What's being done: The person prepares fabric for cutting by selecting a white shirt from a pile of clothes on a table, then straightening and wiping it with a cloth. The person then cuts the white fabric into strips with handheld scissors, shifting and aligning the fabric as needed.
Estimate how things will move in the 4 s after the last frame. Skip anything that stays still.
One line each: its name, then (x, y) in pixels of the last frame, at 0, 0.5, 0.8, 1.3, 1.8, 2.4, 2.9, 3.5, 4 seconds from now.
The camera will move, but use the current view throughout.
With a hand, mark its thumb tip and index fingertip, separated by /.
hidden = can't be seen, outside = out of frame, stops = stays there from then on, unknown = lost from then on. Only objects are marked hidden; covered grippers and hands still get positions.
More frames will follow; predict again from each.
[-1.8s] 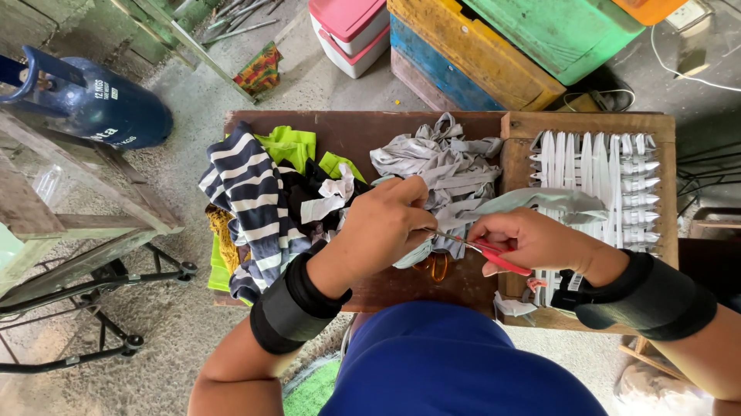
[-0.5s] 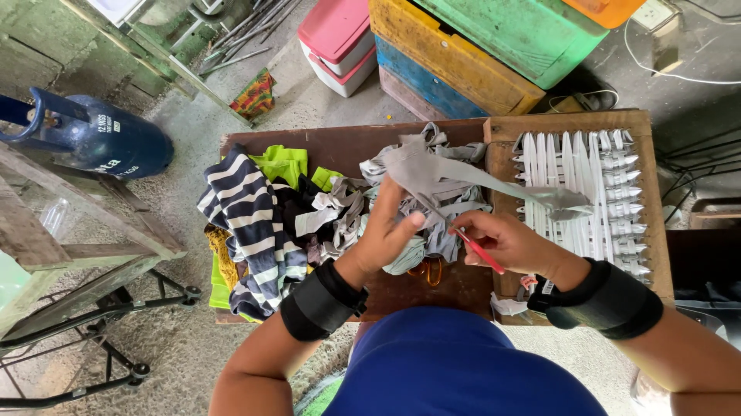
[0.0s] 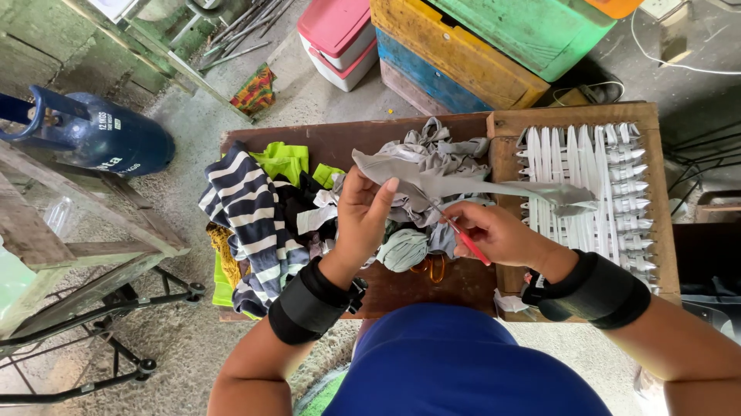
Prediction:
grey fabric piece with a long strip: (434, 184) (418, 172) (406, 177) (409, 182) (420, 217) (435, 189) (440, 176) (408, 159) (389, 181)
red-handled scissors: (452, 225) (454, 230) (449, 236) (476, 216) (480, 170) (505, 133) (508, 111) (463, 233) (441, 231)
left hand: (392, 184)/(389, 165) (367, 169)/(374, 155) (340, 162)/(354, 144) (344, 166)/(365, 139) (400, 207)/(434, 185) (390, 179)/(398, 178) (416, 212)/(424, 172) (364, 172)/(381, 128) (366, 177)/(365, 135)
right hand: (454, 254)/(442, 220) (443, 258)/(427, 210) (440, 267)/(425, 216) (449, 231)/(444, 186) (446, 223)/(432, 167) (462, 178)/(469, 141) (466, 146)/(479, 113) (451, 259)/(441, 224) (457, 241)/(449, 224)

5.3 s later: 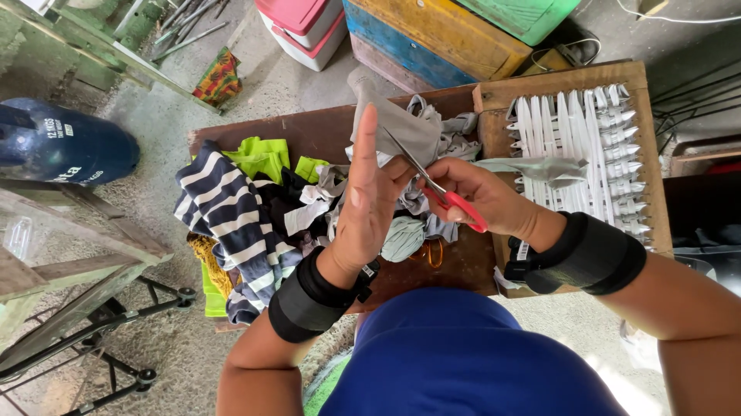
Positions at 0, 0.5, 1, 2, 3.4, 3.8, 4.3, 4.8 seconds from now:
grey fabric piece with a long strip: (415, 136) (413, 141) (383, 152) (371, 146) (389, 155) (415, 174) (416, 125) (410, 170)
red-handled scissors: (438, 188) (436, 189) (530, 176) (567, 171) stops
large amber-handled shears: (433, 251) (433, 251) (433, 251) (409, 238) (498, 185) (430, 148) (423, 133) (559, 90)
left hand: (353, 190)/(373, 112) (361, 210)/(370, 119) (318, 184)/(314, 119) (333, 173)/(338, 130) (343, 180)/(364, 151) (383, 161)/(407, 131) (389, 144)/(402, 113) (398, 177)/(382, 118)
right hand: (451, 214)/(421, 187) (453, 215)/(425, 195) (522, 184)/(522, 151) (422, 262)/(426, 256) (556, 209)/(550, 190) (474, 173)/(470, 137) (454, 180)/(451, 121) (507, 158)/(508, 105)

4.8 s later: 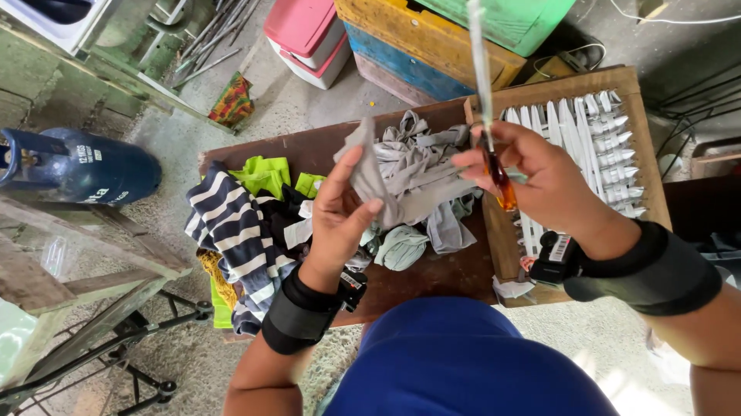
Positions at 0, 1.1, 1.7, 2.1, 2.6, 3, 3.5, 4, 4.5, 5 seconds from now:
grey fabric piece with a long strip: (388, 199) (389, 147) (387, 198) (381, 208) (370, 246) (376, 221) (425, 243) (431, 250) (456, 242) (457, 239)
large amber-handled shears: (487, 133) (400, 106) (343, 178) (347, 177) (389, 214) (502, 164) (546, 193) (541, 193) (643, 169) (536, 190)
left hand: (378, 206)/(359, 154) (374, 200)/(336, 151) (398, 211)/(399, 188) (380, 203)/(378, 188) (351, 248)/(356, 245) (314, 196)/(325, 197) (379, 229)/(378, 237) (379, 257)/(372, 245) (410, 253)/(415, 241) (411, 245)/(410, 242)
right hand: (475, 185)/(471, 137) (419, 152)/(407, 94) (398, 180)/(360, 153) (399, 184)/(363, 155) (417, 241)/(386, 215) (519, 211)/(500, 192) (559, 223)/(553, 200) (569, 233)/(566, 199) (624, 192)/(646, 162) (551, 224)/(539, 184)

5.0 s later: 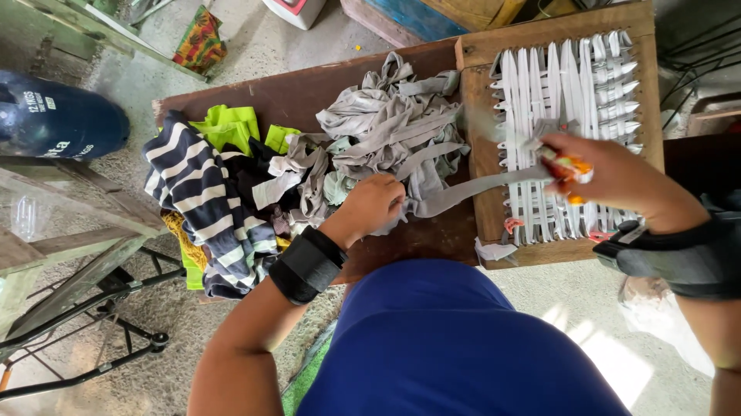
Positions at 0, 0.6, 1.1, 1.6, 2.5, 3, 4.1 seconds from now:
grey fabric piece with a long strip: (446, 199) (419, 206) (415, 207) (409, 209) (400, 213) (389, 212) (350, 152)
large amber-handled shears: (538, 150) (461, 189) (445, 189) (443, 192) (437, 197) (441, 200) (434, 176)
left hand: (396, 203)/(396, 200) (398, 211)/(397, 201) (400, 209)/(399, 202) (397, 205)/(398, 198) (397, 205)/(399, 200) (387, 188)/(371, 206) (330, 124)/(314, 143)
right hand: (547, 187)/(541, 141) (501, 203)/(464, 168) (483, 203)/(448, 175) (475, 209)/(450, 182) (463, 216)/(444, 192) (468, 221)/(450, 194) (465, 215)/(438, 180)

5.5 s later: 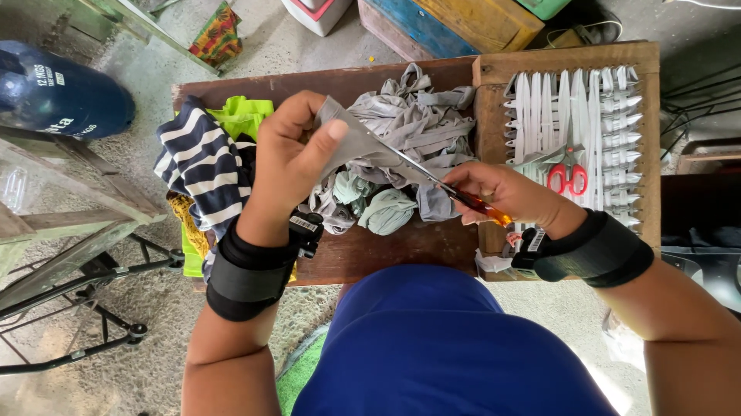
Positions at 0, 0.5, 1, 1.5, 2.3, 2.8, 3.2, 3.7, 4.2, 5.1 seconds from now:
grey fabric piece with a long strip: (365, 147) (361, 136) (367, 142) (368, 140) (369, 163) (373, 169) (365, 160) (379, 169) (403, 177) (410, 180)
large amber-handled shears: (440, 185) (441, 185) (440, 186) (439, 178) (435, 192) (437, 196) (440, 192) (435, 191) (445, 139) (452, 143)
left hand: (343, 127)/(331, 125) (352, 142)/(337, 73) (353, 150)/(340, 84) (348, 142)/(333, 74) (370, 193)/(372, 118) (387, 177)/(388, 104) (384, 174)/(381, 113) (403, 192)/(409, 146) (412, 186)/(416, 171) (368, 168)/(370, 141)
right hand: (462, 220)/(441, 185) (460, 225)/(437, 183) (458, 224)/(436, 183) (457, 217)/(434, 175) (456, 230)/(435, 191) (464, 224)/(439, 199) (470, 217)/(448, 205) (461, 229)/(438, 202) (439, 194)/(430, 146) (455, 188)/(451, 147)

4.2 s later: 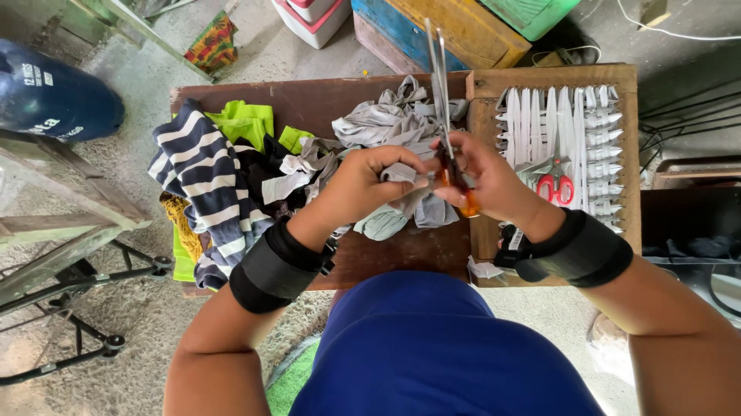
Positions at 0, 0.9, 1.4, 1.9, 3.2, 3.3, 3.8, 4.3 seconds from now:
grey fabric piece with a long strip: (405, 179) (410, 184) (433, 182) (443, 180) (376, 172) (382, 172) (384, 163) (381, 147)
large amber-handled shears: (446, 144) (450, 150) (463, 145) (484, 135) (454, 192) (449, 196) (435, 194) (441, 192)
left hand: (414, 188)/(419, 172) (370, 171)/(373, 145) (387, 193)/(400, 163) (407, 184)/(408, 176) (356, 126)/(370, 136) (360, 121)/(374, 133) (369, 122)/(380, 121) (380, 156)/(377, 118)
right hand: (439, 197)/(432, 151) (453, 193)/(449, 154) (463, 194)/(457, 149) (482, 187)/(477, 144) (464, 234)/(449, 186) (460, 239)/(443, 191) (449, 243)/(431, 191) (452, 234)/(435, 194)

